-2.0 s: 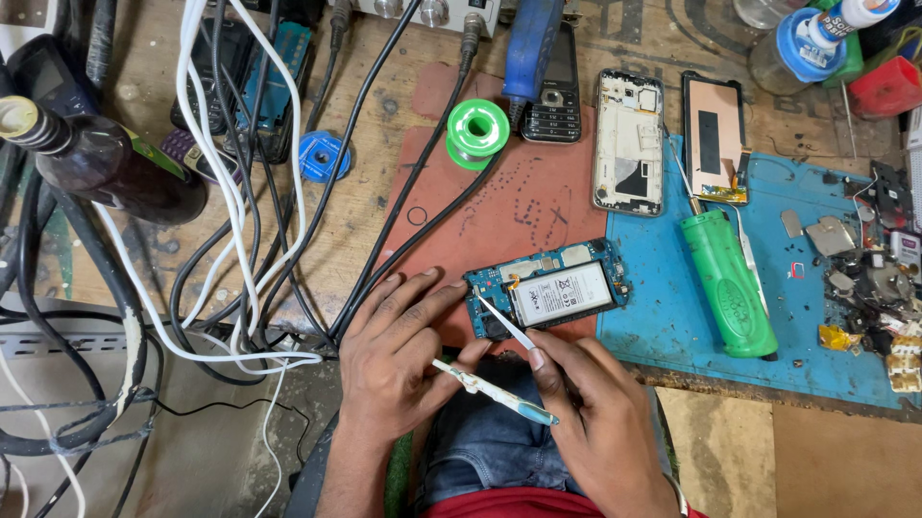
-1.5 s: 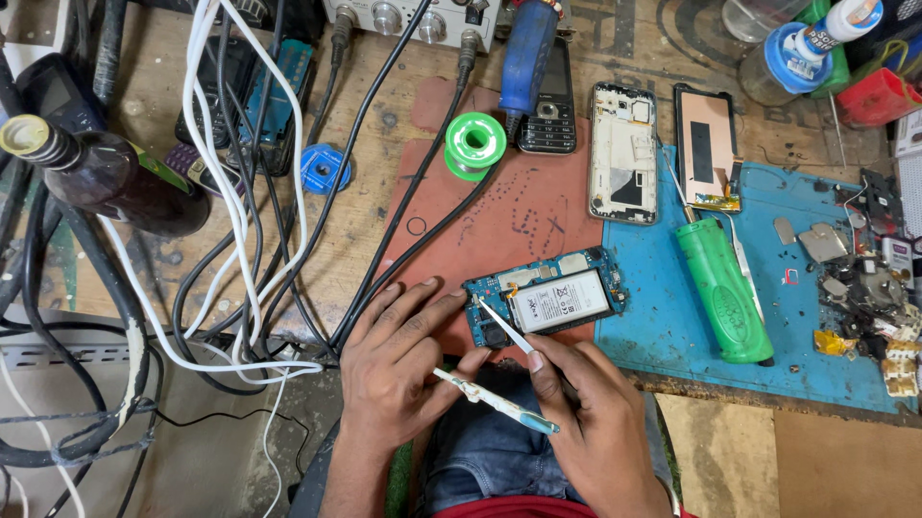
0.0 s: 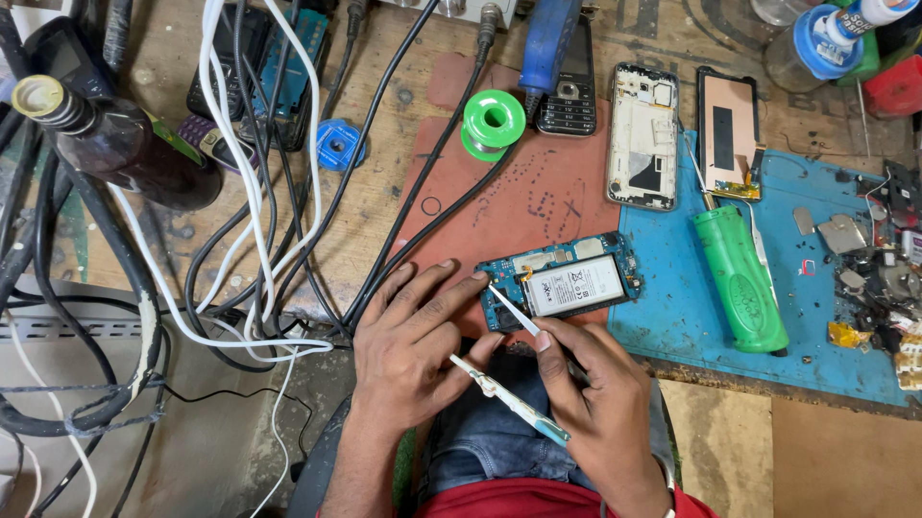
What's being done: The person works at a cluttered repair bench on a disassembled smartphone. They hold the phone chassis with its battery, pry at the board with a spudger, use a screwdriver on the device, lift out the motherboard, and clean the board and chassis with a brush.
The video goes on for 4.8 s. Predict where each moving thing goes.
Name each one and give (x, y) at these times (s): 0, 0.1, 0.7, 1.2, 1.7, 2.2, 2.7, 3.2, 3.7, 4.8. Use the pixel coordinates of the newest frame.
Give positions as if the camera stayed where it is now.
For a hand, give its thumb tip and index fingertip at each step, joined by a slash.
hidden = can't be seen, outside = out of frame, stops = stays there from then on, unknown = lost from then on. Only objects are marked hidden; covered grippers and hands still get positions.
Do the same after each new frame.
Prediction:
white and blue toothbrush: (507, 400) (506, 401) (490, 392) (412, 396) (399, 407) (427, 396) (425, 342) (477, 236) (496, 280) (579, 211)
steel tweezers: (529, 325) (529, 325) (512, 315) (593, 318) (546, 250) (559, 160) (670, 262) (628, 304) (629, 311) (625, 210)
tiny square phone component: hidden hidden hidden (457, 298) (483, 296) (511, 241) stops
left hand: (494, 341)/(448, 355) (494, 342)/(448, 356) (471, 309)/(433, 340) (453, 301)/(405, 347) (459, 319)/(407, 352) (451, 319)/(409, 353) (409, 339)/(420, 316) (438, 314)/(441, 285) (456, 328)/(454, 295) (494, 356)/(470, 289)
right hand: (543, 340)/(542, 321) (542, 339)/(542, 320) (526, 336)/(527, 309) (534, 328)/(567, 340) (502, 295)/(543, 297) (524, 230)/(570, 235) (678, 304)/(657, 304) (628, 335)/(612, 305) (573, 338)/(598, 311) (608, 225)/(617, 197)

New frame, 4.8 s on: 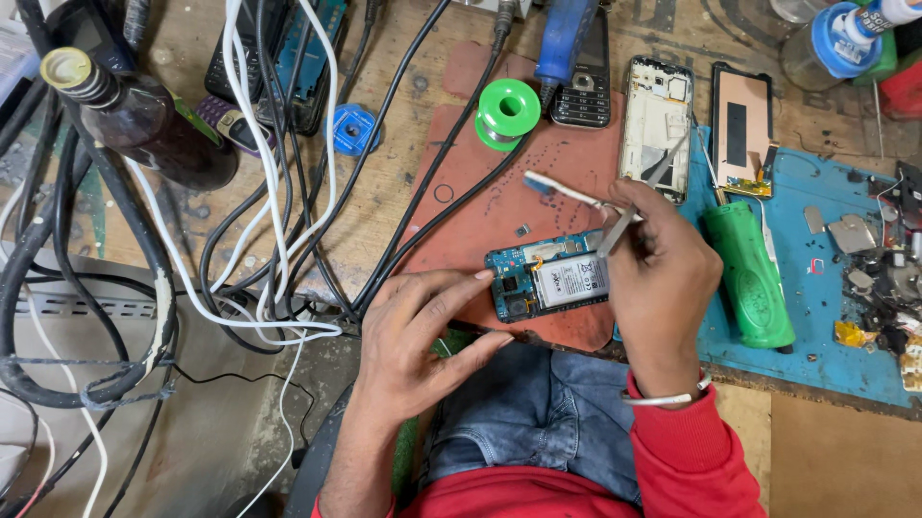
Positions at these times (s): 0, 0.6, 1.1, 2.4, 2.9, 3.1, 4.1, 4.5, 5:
steel tweezers: (637, 201) (702, 281) (680, 345) (677, 333) (665, 327) (663, 325) (667, 317) (578, 340) (574, 270)
left hand: (502, 343)/(481, 274) (492, 327)/(481, 286) (485, 322)/(477, 288) (498, 318)/(480, 279) (501, 318)/(482, 275) (501, 316)/(482, 272) (503, 315)/(496, 291) stops
right hand: (619, 216)/(630, 189) (666, 287)/(685, 258) (655, 332)/(665, 307) (680, 352)/(690, 328) (668, 349)/(676, 324) (667, 347)/(673, 323) (673, 333)/(678, 317) (574, 348)/(598, 306) (572, 268)/(575, 246)

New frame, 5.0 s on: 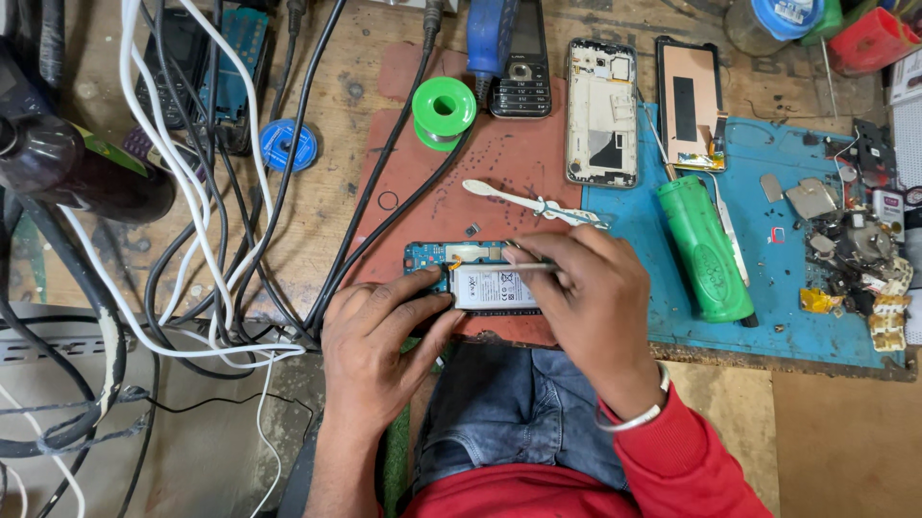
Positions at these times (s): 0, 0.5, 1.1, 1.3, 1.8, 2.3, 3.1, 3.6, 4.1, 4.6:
steel tweezers: (516, 266) (619, 263) (596, 299) (600, 296) (627, 247) (626, 259) stops
green-handled tool: (705, 249) (705, 249) (705, 249) (705, 249) (705, 249) (705, 249) (705, 249) (698, 249) (786, 240) (770, 48)
left hand: (458, 318)/(445, 297) (454, 318)/(416, 269) (457, 317)/(407, 240) (458, 317)/(414, 242) (457, 319)/(419, 252) (457, 320)/(424, 259) (455, 319)/(426, 264) stops
right hand: (521, 263)/(521, 240) (598, 255)/(602, 240) (585, 296)/(584, 270) (588, 294)/(586, 270) (635, 279)/(646, 255) (604, 308)/(596, 280) (597, 323)/(603, 285) (680, 285)/(726, 257) (811, 274)/(816, 239) (774, 72)/(808, 38)

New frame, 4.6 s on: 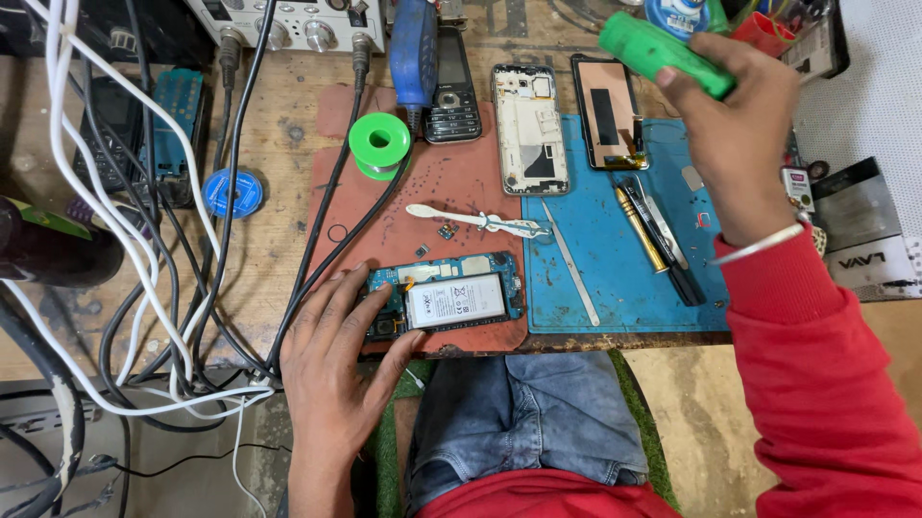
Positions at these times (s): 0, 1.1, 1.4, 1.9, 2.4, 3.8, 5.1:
green-handled tool: (666, 56) (592, 19) stops
gold precision screwdriver: (641, 229) (641, 229) (641, 229) (641, 229) (641, 229) (646, 222) (552, 263)
right hand: (669, 77)/(693, 45) outside outside outside outside (607, 246)/(687, 208) (528, 285)/(589, 239)

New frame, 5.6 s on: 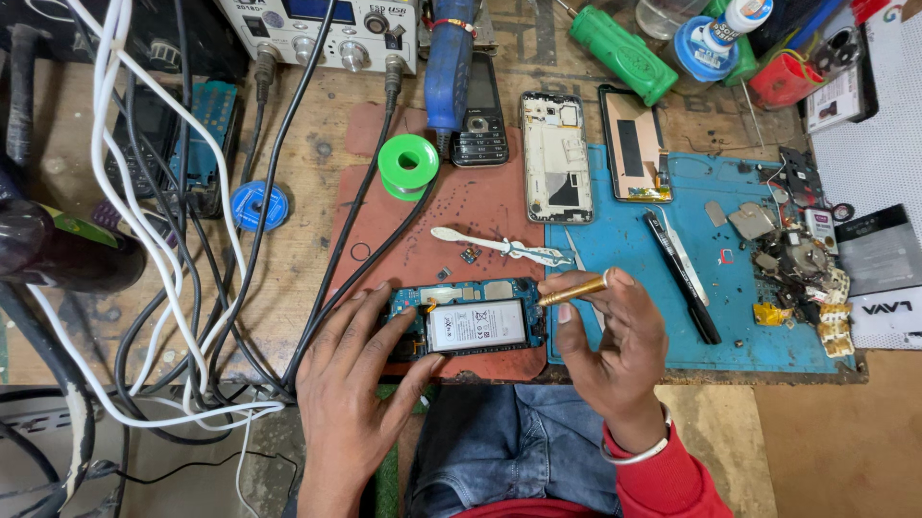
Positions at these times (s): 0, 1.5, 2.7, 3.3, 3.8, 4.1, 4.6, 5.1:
gold precision screwdriver: (575, 291) (578, 292) (604, 278) (610, 257) (671, 256) (649, 293) (665, 309) (662, 300)
left hand: (435, 360)/(406, 312) (436, 358)/(407, 311) (436, 358)/(407, 312) (435, 359)/(408, 313) (435, 360)/(408, 313) (435, 361)/(405, 310) (439, 360)/(393, 296) (439, 360)/(367, 285)
right hand: (558, 309)/(610, 271) (555, 310)/(615, 268) (571, 300)/(654, 256) (580, 274)/(613, 235) (634, 266)/(648, 238) (611, 303)/(626, 272) (621, 317)/(632, 286) (621, 310)/(633, 282)

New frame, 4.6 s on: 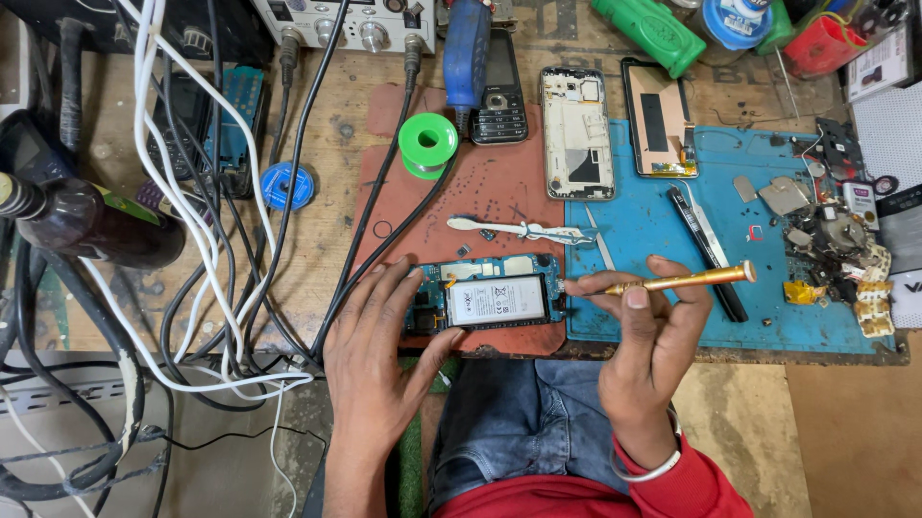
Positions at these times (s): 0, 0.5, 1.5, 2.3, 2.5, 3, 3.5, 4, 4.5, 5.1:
open smartphone chassis with battery: (483, 294) (481, 292) (459, 298) (478, 291) stops
gold precision screwdriver: (683, 281) (682, 273) (460, 248) (436, 260) (440, 258) (450, 249) (450, 252) (451, 245) (476, 238) (639, 239)
left hand: (458, 334)/(413, 271) (457, 333)/(388, 260) (455, 338)/(386, 259) (450, 339)/(389, 261) stops
right hand: (638, 290)/(650, 260) (639, 284)/(651, 257) (450, 277)/(483, 211) (437, 276)/(453, 231) (439, 276)/(459, 228) (442, 271)/(469, 214) (439, 276)/(468, 217) (439, 276)/(470, 217) (458, 269)/(514, 203) (609, 261)/(698, 215)

